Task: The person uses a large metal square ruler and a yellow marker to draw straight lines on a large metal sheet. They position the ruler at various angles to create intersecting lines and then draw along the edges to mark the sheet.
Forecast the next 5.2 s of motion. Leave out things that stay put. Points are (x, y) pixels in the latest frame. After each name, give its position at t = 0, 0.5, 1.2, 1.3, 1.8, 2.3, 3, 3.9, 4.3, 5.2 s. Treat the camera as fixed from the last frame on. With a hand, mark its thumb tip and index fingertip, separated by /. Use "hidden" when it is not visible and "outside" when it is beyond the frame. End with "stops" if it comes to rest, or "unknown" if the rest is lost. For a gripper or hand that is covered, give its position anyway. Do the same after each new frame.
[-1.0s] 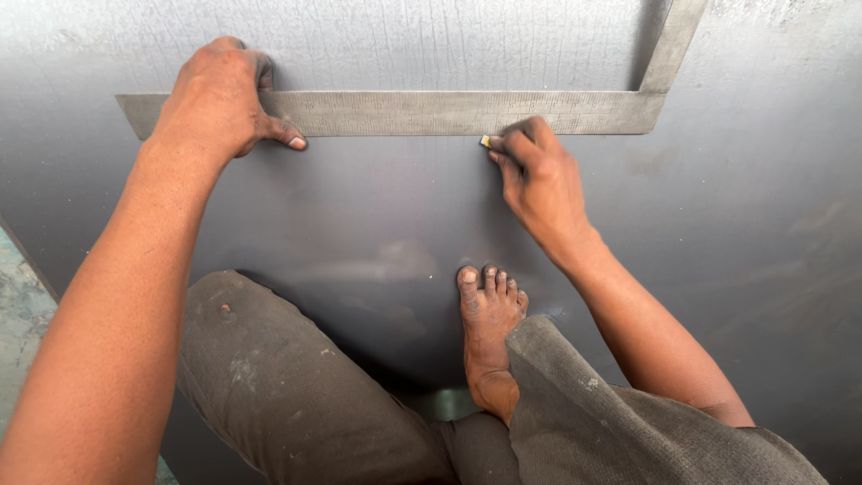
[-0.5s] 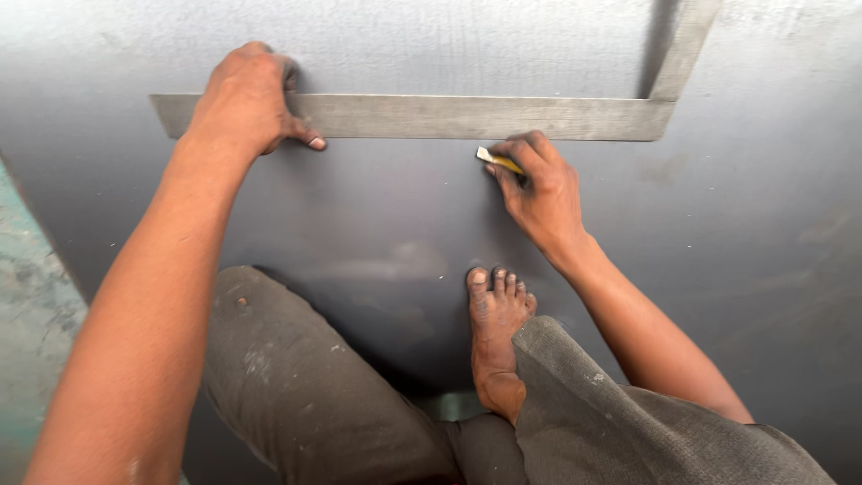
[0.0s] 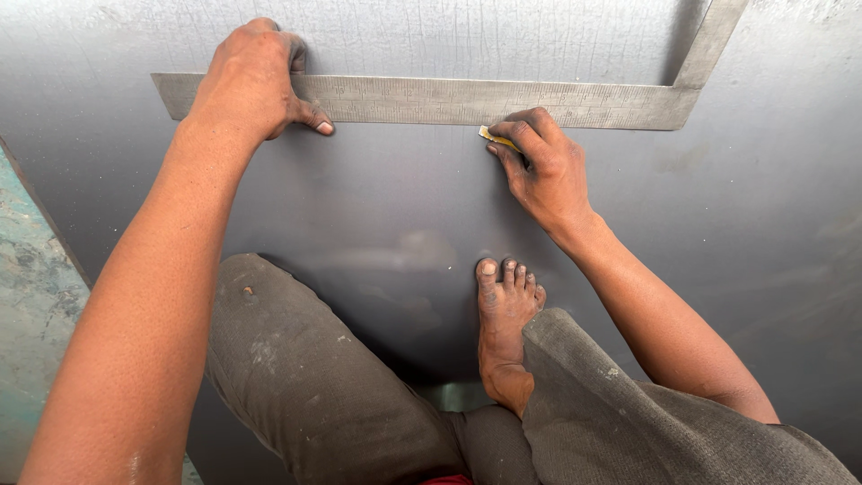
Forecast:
L-shaped metal square ruler: (465, 102) (467, 108) (474, 113) (482, 128) (409, 203) (491, 148) (488, 131) (418, 121) (411, 119) (421, 116)
small yellow marker: (500, 139) (496, 148) (491, 159) (499, 161) (547, 175) (605, 192) (600, 177) (576, 187) (559, 175) (582, 178)
left hand: (326, 134)/(294, 69) (327, 140)/(295, 70) (342, 150)/(311, 90) (357, 176)/(323, 120) (182, 280)/(119, 210) (186, 191)/(93, 90) (210, 162)/(124, 68) (145, 165)/(55, 58) (141, 165)/(45, 52) (138, 159)/(51, 31)
right hand: (492, 148)/(495, 133) (493, 224)/(488, 220) (501, 200)/(491, 199) (486, 257)/(475, 253) (556, 218)/(559, 213) (608, 202)/(604, 198) (602, 184)/(598, 186) (562, 191)/(570, 176) (562, 185)/(561, 178) (539, 261)/(535, 258)

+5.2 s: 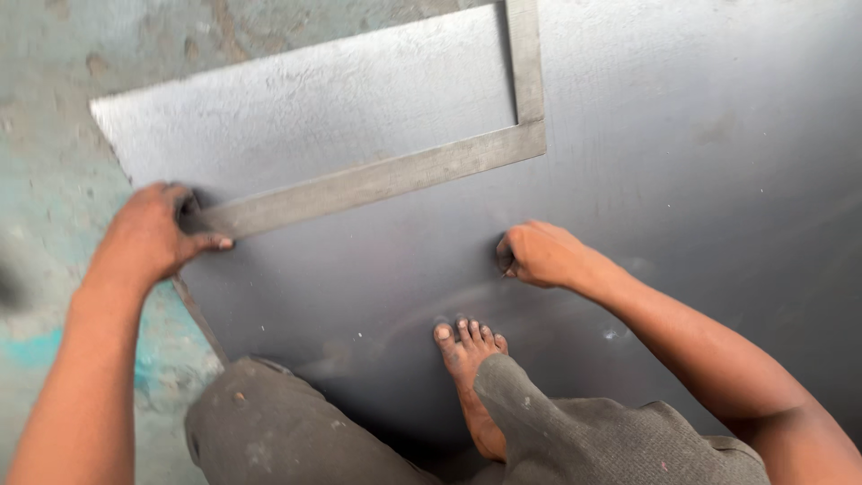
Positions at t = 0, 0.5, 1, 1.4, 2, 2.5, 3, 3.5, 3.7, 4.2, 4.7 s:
L-shaped metal square ruler: (391, 176) (393, 176) (394, 179) (394, 179) (401, 174) (403, 176) (405, 176) (408, 173) (385, 181) (371, 191) (267, 222)
small yellow marker: (507, 175) (517, 172) (510, 178) (505, 182) (515, 177) (522, 173) (537, 207) (516, 173) (508, 173) (293, 247) (137, 293)
left hand: (227, 250)/(185, 201) (231, 251)/(189, 213) (232, 252)/(191, 212) (234, 254)/(190, 214) (237, 248)/(195, 203) (244, 251)/(202, 215) (247, 250)/(202, 214) (214, 261)/(165, 225) (183, 273)/(131, 244) (154, 285)/(116, 249) (120, 296)/(83, 258)
right hand: (509, 250)/(507, 250) (514, 179)/(514, 170) (528, 219)/(534, 219) (502, 193)/(501, 181) (505, 244)/(498, 239) (522, 179)/(521, 172) (530, 216)/(526, 204) (524, 177)/(521, 176) (516, 178)/(514, 176) (306, 252)/(305, 246) (145, 302)/(135, 291)

